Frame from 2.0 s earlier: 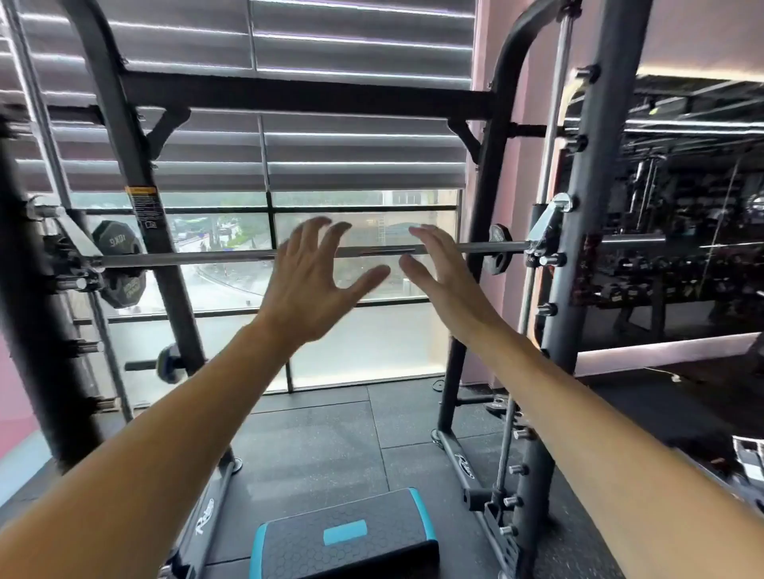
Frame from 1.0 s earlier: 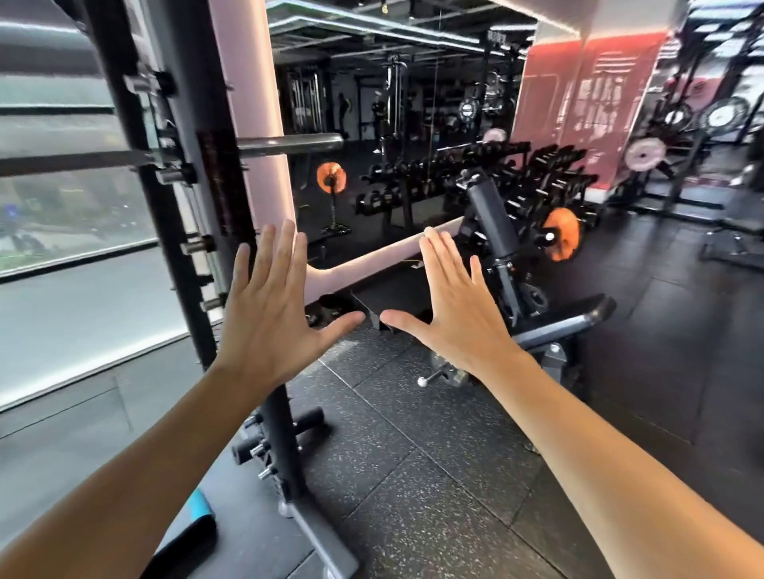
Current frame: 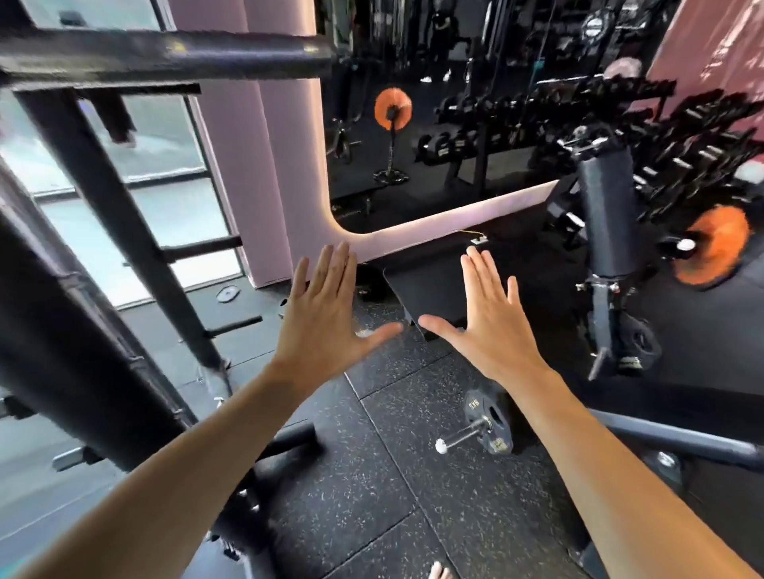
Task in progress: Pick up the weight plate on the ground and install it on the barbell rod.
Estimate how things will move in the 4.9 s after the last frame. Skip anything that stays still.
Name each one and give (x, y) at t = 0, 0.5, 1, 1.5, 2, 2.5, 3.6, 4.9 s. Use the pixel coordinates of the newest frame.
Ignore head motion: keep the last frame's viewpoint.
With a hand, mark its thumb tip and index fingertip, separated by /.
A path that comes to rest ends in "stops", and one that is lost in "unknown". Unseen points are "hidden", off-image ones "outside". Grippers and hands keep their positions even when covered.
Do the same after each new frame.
black 5 kg weight plate: hidden (299, 302) (299, 302) (299, 302) (299, 302) (299, 302) (298, 304) (233, 105)
left hand: (402, 320)/(350, 249) (403, 235)/(352, 203) (377, 191)/(341, 170) (357, 181)/(331, 178) (329, 171)/(307, 170) (290, 199)/(272, 204) (296, 306)/(278, 304) (223, 102)/(194, 91)
right hand: (423, 315)/(469, 253) (422, 236)/(438, 200) (393, 181)/(404, 159) (377, 166)/(375, 160) (336, 162)/(335, 157) (295, 187)/(299, 184) (298, 303)/(309, 289) (228, 104)/(222, 74)

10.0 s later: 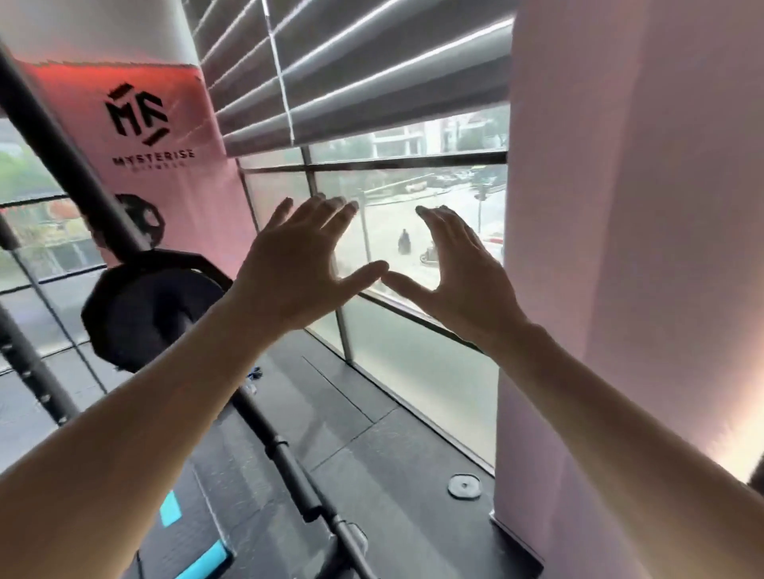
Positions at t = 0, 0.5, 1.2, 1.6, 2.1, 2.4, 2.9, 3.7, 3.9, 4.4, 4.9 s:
black 5 kg weight plate: hidden outside outside outside outside outside outside (455, 404) (443, 324) (242, 177) hidden
left hand: (382, 260)/(351, 198) (505, 355)/(473, 311) (470, 496)/(450, 478) outside outside outside outside (452, 396)/(416, 372) (435, 316)/(397, 277) (252, 162)/(120, 44) unknown
right hand: (385, 271)/(422, 205) (516, 353)/(545, 311) (473, 486)/(497, 466) outside/(499, 567) outside outside outside (459, 392)/(483, 353) (442, 312)/(475, 265) (263, 161)/(317, 43) outside

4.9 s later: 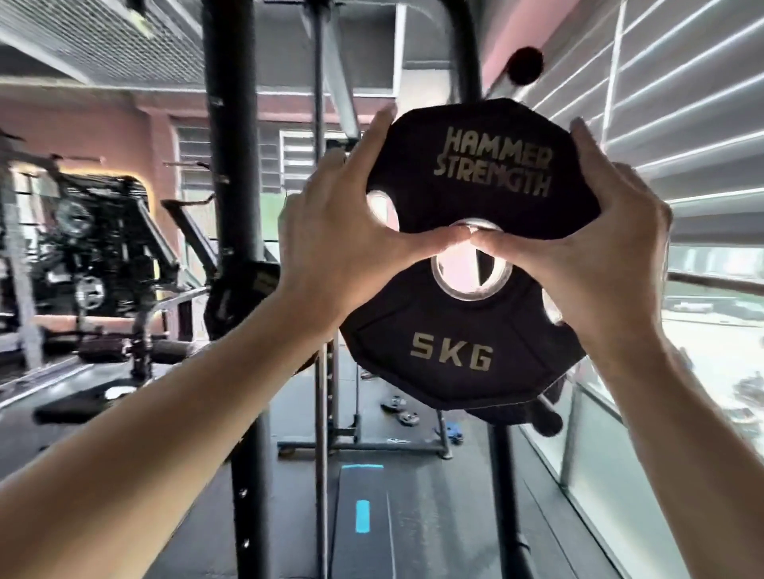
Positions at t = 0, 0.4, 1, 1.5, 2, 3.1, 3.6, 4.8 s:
black 5 kg weight plate: (470, 258) (329, 290) (161, 372) (145, 378) (191, 349) (230, 323) (233, 322) hidden
left hand: (463, 227)/(375, 101) (325, 261)/(228, 139) (159, 343)/(102, 263) (152, 356)/(118, 285) (201, 368)/(190, 267) (233, 320)/(234, 262) (375, 290)/(379, 253) outside
right hand: (466, 229)/(574, 120) (335, 262)/(409, 158) (186, 355)/(247, 261) (210, 350)/(245, 279) (250, 379)/(271, 283) (275, 334)/(290, 267) (405, 304)/(437, 263) outside

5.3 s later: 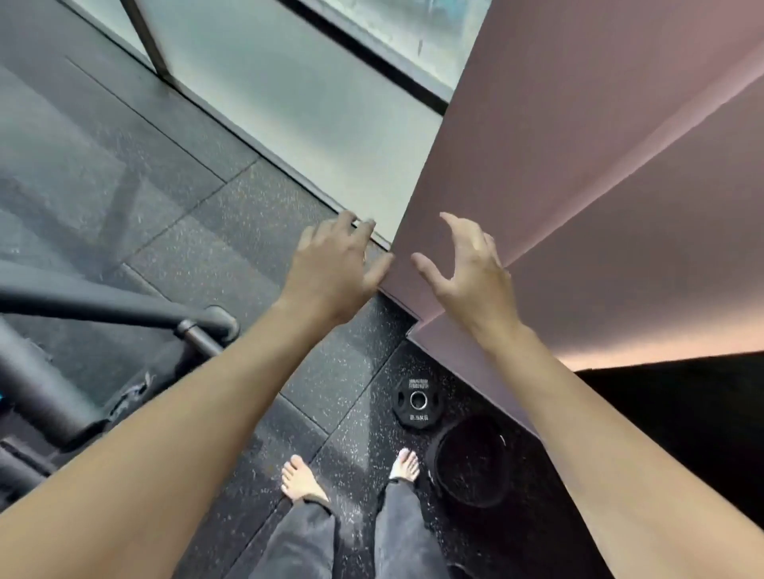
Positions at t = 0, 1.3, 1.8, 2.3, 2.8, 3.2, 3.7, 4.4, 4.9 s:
small black 2.5 kg weight plate: (418, 401) (419, 396) (401, 394) (376, 330) outside hidden hidden hidden hidden
left hand: (390, 251)/(366, 224) (414, 397)/(393, 380) (394, 392)/(376, 382) (367, 321)/(329, 302) outside unknown
right hand: (417, 249)/(446, 210) (419, 396)/(433, 371) (406, 390)/(415, 363) (382, 322)/(395, 285) outside unknown

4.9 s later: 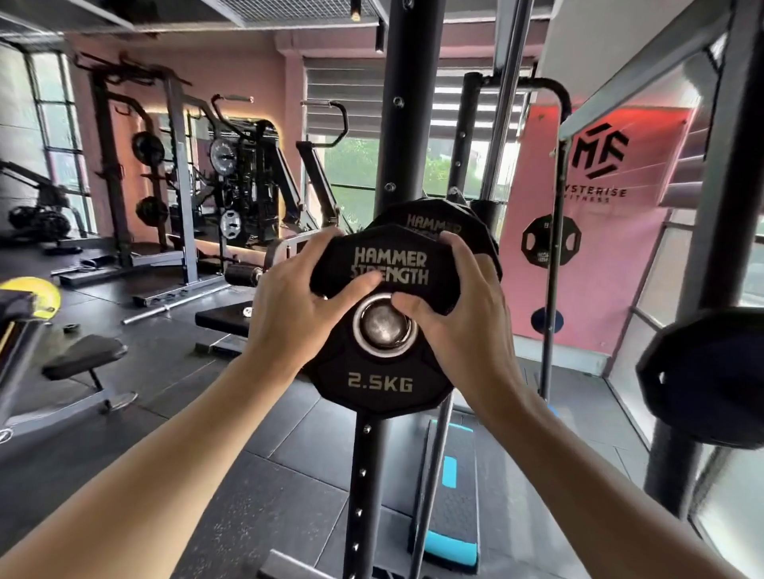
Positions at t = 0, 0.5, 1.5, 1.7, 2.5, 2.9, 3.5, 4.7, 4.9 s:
small black 2.5 kg weight plate: (384, 324) (410, 293) (416, 281) (415, 282) (416, 281) (416, 281) (416, 281) hidden hidden
left hand: (372, 272)/(343, 237) (403, 292)/(396, 214) (424, 264)/(394, 225) (414, 269)/(391, 218) (170, 258)/(167, 227) (181, 270)/(175, 246) (240, 259)/(230, 239) (268, 221)/(267, 213) (274, 220)/(273, 212)
right hand: (399, 297)/(444, 230) (423, 333)/(455, 228) (451, 286)/(458, 215) (451, 284)/(454, 212) (196, 192)/(233, 176) (215, 245)/(247, 229) (263, 248)/(289, 239) (279, 219)/(300, 212) (283, 220)/(302, 213)

